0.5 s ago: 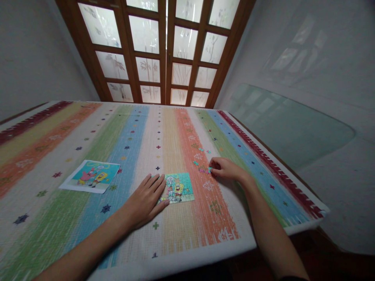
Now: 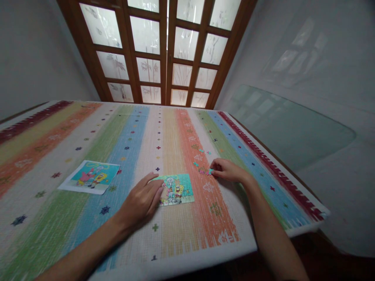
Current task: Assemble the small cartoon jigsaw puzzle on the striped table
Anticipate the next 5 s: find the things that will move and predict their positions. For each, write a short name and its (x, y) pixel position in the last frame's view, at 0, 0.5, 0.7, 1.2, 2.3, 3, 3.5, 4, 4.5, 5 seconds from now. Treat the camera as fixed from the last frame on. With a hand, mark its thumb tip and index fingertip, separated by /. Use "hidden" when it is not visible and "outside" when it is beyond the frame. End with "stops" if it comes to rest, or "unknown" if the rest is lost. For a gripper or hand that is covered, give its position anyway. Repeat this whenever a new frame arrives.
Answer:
turquoise puzzle piece: (211, 171) (210, 171) (210, 170) (210, 170) (210, 168) (193, 173) (179, 181) (180, 181) (180, 179) (177, 184)
left hand: (159, 191)/(168, 184) (158, 194)/(171, 189) (162, 193)/(170, 188) (166, 199)/(169, 185) stops
right hand: (212, 173)/(213, 172) (212, 173)/(210, 173) (213, 172)/(212, 172) (214, 170)/(209, 170) (211, 170)/(211, 169) (193, 173)/(193, 173) (179, 182)/(178, 183) (180, 182)/(182, 181) (179, 180)/(178, 182) (182, 185)/(175, 186)

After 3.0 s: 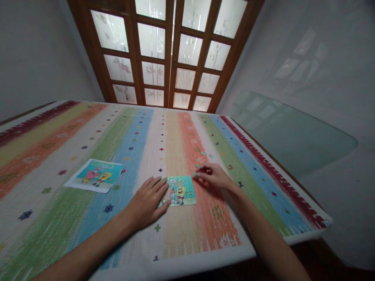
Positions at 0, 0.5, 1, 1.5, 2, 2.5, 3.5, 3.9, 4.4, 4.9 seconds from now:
turquoise puzzle piece: (195, 175) (182, 182) (183, 182) (182, 181) (180, 185) hidden hidden hidden hidden hidden
left hand: (169, 200)/(170, 187) (169, 200)/(172, 187) (169, 201)/(172, 187) (169, 201)/(171, 187) (169, 201)/(171, 187) (169, 201)/(171, 187) (169, 201)/(171, 186) (166, 203)/(170, 184) (162, 203)/(167, 179) (162, 204)/(167, 179)
right hand: (195, 175)/(195, 175) (182, 183)/(180, 185) (182, 183)/(185, 183) (182, 181)/(181, 183) (184, 187)/(178, 188) (189, 183)/(182, 180) (189, 184)/(186, 185) (184, 202)/(179, 186) (186, 210)/(179, 187) (190, 209)/(182, 187)

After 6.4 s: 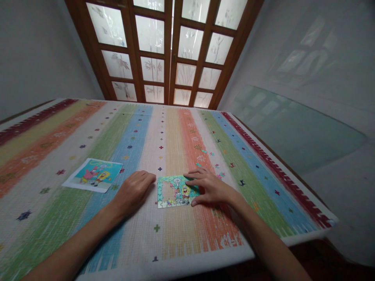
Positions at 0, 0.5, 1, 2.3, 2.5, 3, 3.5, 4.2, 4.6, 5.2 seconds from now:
pink and teal puzzle piece: hidden hidden hidden (220, 164) (218, 167) (220, 165) (220, 164) (179, 187) (184, 189) (178, 189)
left hand: (152, 182)/(156, 183) (157, 191)/(161, 189) (157, 188)/(161, 188) (155, 187)/(160, 189) (156, 188)/(161, 189) (157, 189)/(162, 190) (159, 190)/(159, 197) (165, 201)/(168, 185) (165, 204)/(168, 185) (166, 204)/(171, 187)
right hand: (192, 209)/(184, 187) (191, 209)/(184, 187) (192, 209)/(184, 188) (224, 164)/(217, 164) (218, 167)/(216, 168) (217, 169)/(215, 167) (216, 169)/(217, 168) (184, 191)/(179, 190) (187, 190)/(186, 191) (181, 190)/(180, 193)

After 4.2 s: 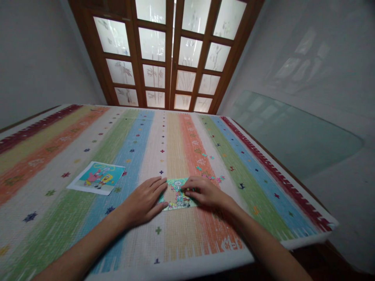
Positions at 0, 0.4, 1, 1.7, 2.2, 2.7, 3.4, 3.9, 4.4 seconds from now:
left hand: (167, 203)/(169, 187) (167, 206)/(170, 188) (168, 206)/(172, 190) (168, 206)/(176, 195) stops
right hand: (185, 194)/(180, 193) (188, 193)/(187, 194) (182, 193)/(181, 196) (179, 199)/(174, 196) (181, 199)/(179, 201) (182, 198)/(179, 200) (181, 195)/(182, 194) stops

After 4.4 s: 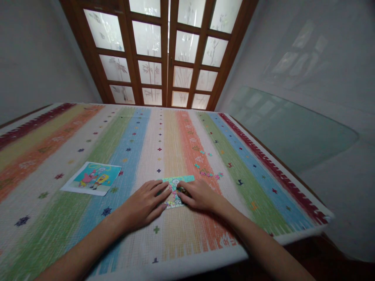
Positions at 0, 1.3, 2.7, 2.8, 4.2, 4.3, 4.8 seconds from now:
pink patterned puzzle piece: hidden (202, 174) (183, 191) (182, 191) (172, 196) stops
right hand: (179, 194)/(180, 191) (204, 175)/(205, 176) (184, 193)/(183, 193) (183, 193)/(182, 194) (178, 202)/(171, 202) stops

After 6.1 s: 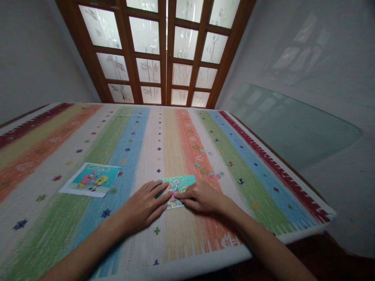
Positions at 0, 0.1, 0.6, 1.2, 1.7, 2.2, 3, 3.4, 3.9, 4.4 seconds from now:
left hand: (165, 206)/(174, 195) (165, 206)/(174, 193) (165, 206)/(172, 189) (165, 206)/(174, 192) (166, 205)/(171, 187) (163, 207)/(166, 179) (161, 196)/(163, 187) (152, 187)/(156, 189) stops
right hand: (183, 200)/(175, 202) (186, 197)/(177, 198) (197, 195)/(195, 184) (192, 196)/(191, 183) (190, 209)/(187, 181) (193, 208)/(190, 178) (195, 200)/(192, 175) (212, 166)/(210, 165) (223, 171)/(217, 173) (211, 177)/(211, 176)

